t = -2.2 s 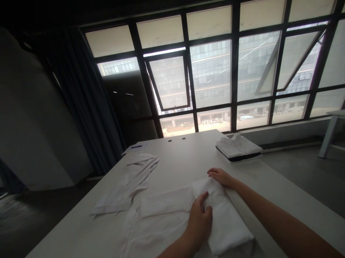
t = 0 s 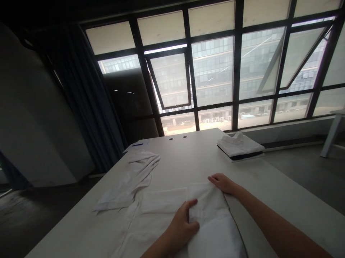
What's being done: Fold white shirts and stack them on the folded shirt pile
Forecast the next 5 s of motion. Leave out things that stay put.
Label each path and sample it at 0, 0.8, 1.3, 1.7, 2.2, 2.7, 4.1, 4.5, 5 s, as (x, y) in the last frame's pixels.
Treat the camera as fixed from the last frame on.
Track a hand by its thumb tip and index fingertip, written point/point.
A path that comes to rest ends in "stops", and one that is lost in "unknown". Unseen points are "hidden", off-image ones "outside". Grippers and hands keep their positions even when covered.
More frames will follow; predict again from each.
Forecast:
white collared shirt: (186, 224) (187, 222) (188, 222) (188, 219) (187, 220) (187, 221) (180, 207) (176, 200) (174, 198)
left hand: (195, 226)/(197, 200) (196, 218)/(196, 195) (189, 189)/(187, 186) (193, 180)/(192, 182) (190, 178)/(191, 180) (187, 181)/(186, 182) (202, 206)/(199, 190) (195, 199)/(194, 185) (201, 208)/(202, 202)
right hand: (208, 178)/(215, 185) (209, 174)/(212, 177) (209, 176)/(211, 179) (209, 174)/(211, 179) (209, 174)/(212, 178) (211, 175)/(210, 176) (209, 178)/(204, 172) (217, 180)/(212, 176) (219, 198)/(212, 189)

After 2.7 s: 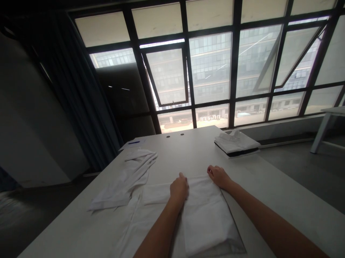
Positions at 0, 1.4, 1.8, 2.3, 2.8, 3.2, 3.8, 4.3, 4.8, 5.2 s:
white collared shirt: (184, 217) (178, 204) (173, 197) (172, 196) (171, 197) (171, 198) (171, 198) (176, 200) stops
left hand: (185, 178)/(183, 179) (200, 203)/(196, 187) (193, 196)/(191, 182) (199, 204)/(200, 199) (193, 204)/(194, 208) (191, 207)/(194, 211) (196, 205)/(194, 197) (208, 219)/(200, 197) (189, 187)/(187, 186) (184, 185)/(183, 186)
right hand: (208, 172)/(208, 172) (207, 174)/(202, 169) (214, 176)/(210, 172) (217, 194)/(210, 186) (223, 195)/(218, 194) (221, 195)/(221, 196) (219, 194)/(222, 198) (208, 201)/(206, 185) (207, 200)/(205, 183) (210, 193)/(207, 180)

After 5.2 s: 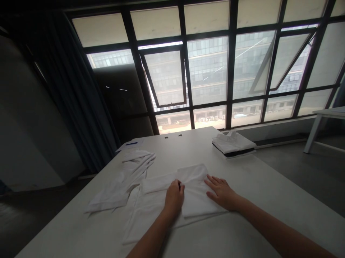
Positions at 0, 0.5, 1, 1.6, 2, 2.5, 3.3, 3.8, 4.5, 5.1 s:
white collared shirt: (174, 200) (173, 200) (173, 199) (172, 199) (172, 201) (179, 215) (181, 216) stops
left hand: (182, 185)/(181, 186) (183, 185)/(182, 183) (180, 186)/(181, 179) (190, 194)/(196, 184) (203, 206)/(197, 187) (204, 205)/(201, 206) (190, 190)/(189, 182) (192, 177)/(192, 180) (190, 180)/(191, 179) (203, 209)/(200, 189)
right hand: (207, 193)/(204, 180) (208, 205)/(203, 196) (202, 218)/(199, 219) (204, 208)/(198, 189) (209, 194)/(203, 184) (209, 195)/(215, 202) (214, 181)/(214, 183) (215, 179)/(214, 182) (212, 189)/(206, 185) (207, 200)/(203, 185)

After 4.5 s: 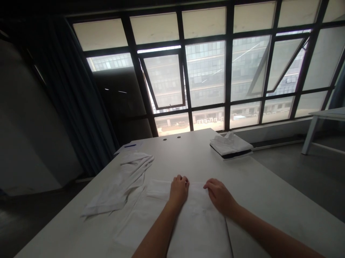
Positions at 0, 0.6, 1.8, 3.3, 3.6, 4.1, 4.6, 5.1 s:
white collared shirt: (178, 220) (179, 220) (182, 213) (196, 204) (196, 199) (195, 187) (198, 203) (198, 202)
left hand: (188, 182)/(188, 181) (200, 211)/(197, 191) (165, 202)/(167, 193) (178, 242)/(185, 225) (180, 208)/(180, 211) (168, 188)/(168, 193) (175, 219)/(173, 214) (172, 211)/(178, 206)
right hand: (209, 191)/(204, 187) (204, 202)/(201, 187) (213, 187)/(214, 186) (218, 241)/(213, 234) (214, 253)/(209, 231) (223, 211)/(219, 213) (225, 225)/(217, 210) (223, 207)/(216, 202)

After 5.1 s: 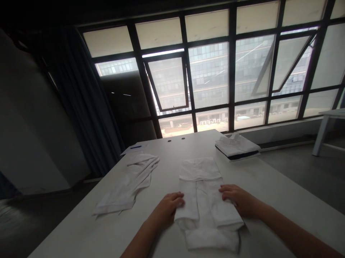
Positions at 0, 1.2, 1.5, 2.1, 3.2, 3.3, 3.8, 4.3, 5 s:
white collared shirt: (205, 203) (207, 210) (204, 206) (205, 208) (200, 203) (196, 196) (190, 179) stops
left hand: (179, 211)/(185, 206) (183, 200)/(184, 210) (183, 195)/(183, 199) (178, 187)/(178, 187) (171, 187)/(171, 192) (169, 187)/(169, 191) (173, 191)/(174, 193) (180, 197)/(179, 201) (177, 192)/(176, 199)
right hand: (231, 209)/(224, 204) (229, 202)/(228, 202) (220, 191)/(223, 196) (217, 182)/(221, 187) (194, 245)/(190, 229) (195, 222)/(193, 219) (202, 197)/(204, 192) (216, 194)/(208, 190) (214, 193)/(207, 191)

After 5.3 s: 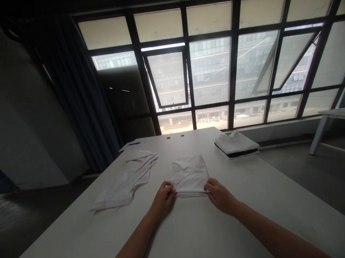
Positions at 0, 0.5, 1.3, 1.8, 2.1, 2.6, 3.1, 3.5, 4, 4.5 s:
white collared shirt: (190, 176) (190, 177) (189, 178) (187, 180) (190, 184) (188, 186) (192, 197) (188, 189) (186, 184) (187, 183)
left hand: (175, 191)/(174, 197) (175, 193)/(175, 198) (183, 200)/(187, 196) (190, 207)/(194, 198) (188, 201)/(185, 200) (182, 208)/(179, 190) (182, 199)/(186, 196) (200, 224)/(201, 215) (192, 204)/(190, 207) (179, 209)/(184, 202)
right hand: (211, 194)/(205, 191) (210, 193)/(211, 197) (208, 201)/(206, 203) (210, 209)/(198, 201) (207, 238)/(193, 227) (207, 196)/(202, 186) (205, 223)/(199, 222) (212, 182)/(219, 190) (210, 180)/(213, 186) (208, 184)/(211, 188)

